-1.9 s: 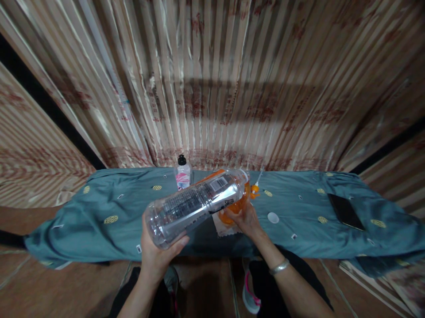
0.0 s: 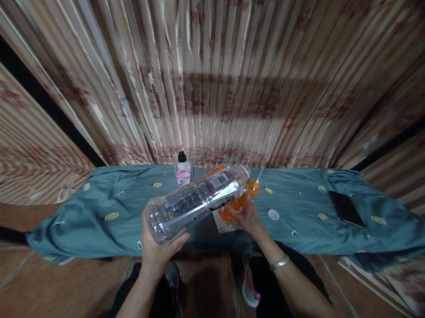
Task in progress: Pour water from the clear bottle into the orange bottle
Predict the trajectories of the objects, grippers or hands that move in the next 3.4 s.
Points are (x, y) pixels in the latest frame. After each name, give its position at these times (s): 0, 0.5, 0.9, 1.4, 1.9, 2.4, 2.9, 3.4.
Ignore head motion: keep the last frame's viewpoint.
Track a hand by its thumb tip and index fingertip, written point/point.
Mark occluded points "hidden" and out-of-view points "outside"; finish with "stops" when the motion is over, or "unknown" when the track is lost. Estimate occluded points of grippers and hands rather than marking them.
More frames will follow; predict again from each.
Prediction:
left hand: (186, 229)/(159, 203) (186, 230)/(163, 212) (186, 230)/(163, 214) (185, 230)/(162, 212) (186, 229)/(164, 210) (185, 230)/(163, 216) stops

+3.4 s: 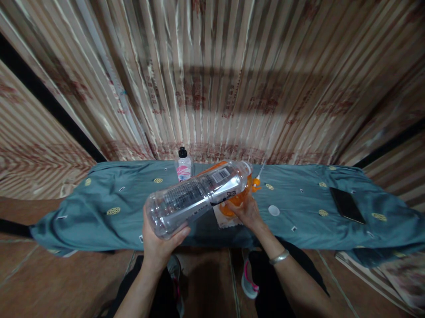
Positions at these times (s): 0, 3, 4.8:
left hand: (187, 225)/(165, 209) (177, 215)/(175, 203) (181, 225)/(165, 205)
right hand: (226, 201)/(238, 181) (225, 198)/(238, 176) (224, 200)/(241, 172)

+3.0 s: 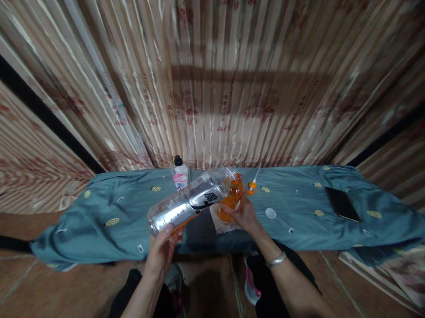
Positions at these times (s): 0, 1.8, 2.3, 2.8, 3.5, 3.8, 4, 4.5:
left hand: (173, 223)/(172, 211) (177, 233)/(162, 214) (177, 230)/(165, 216) (174, 227)/(161, 210) (175, 227)/(161, 210) stops

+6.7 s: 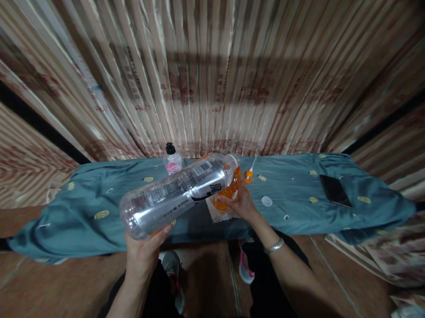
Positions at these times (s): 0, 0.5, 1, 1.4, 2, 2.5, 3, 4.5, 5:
large clear plastic bottle: (179, 196) (180, 196) (180, 196) (180, 196) (180, 196) (180, 195) (182, 195) (178, 205) (178, 204)
left hand: (171, 221)/(152, 199) (170, 221)/(152, 203) (172, 220)/(155, 202) (171, 220)/(154, 203) (171, 221)/(156, 205) (173, 221)/(155, 202) (172, 221)/(152, 204) (165, 228)/(143, 214) unknown

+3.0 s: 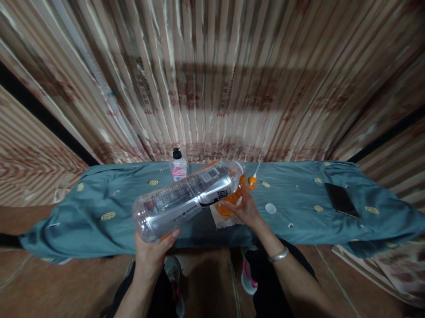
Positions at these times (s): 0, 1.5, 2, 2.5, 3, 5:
large clear plastic bottle: (188, 200) (183, 209) (183, 208) (183, 207) (184, 205) (185, 204)
left hand: (179, 225)/(159, 208) (170, 232)/(150, 217) unknown

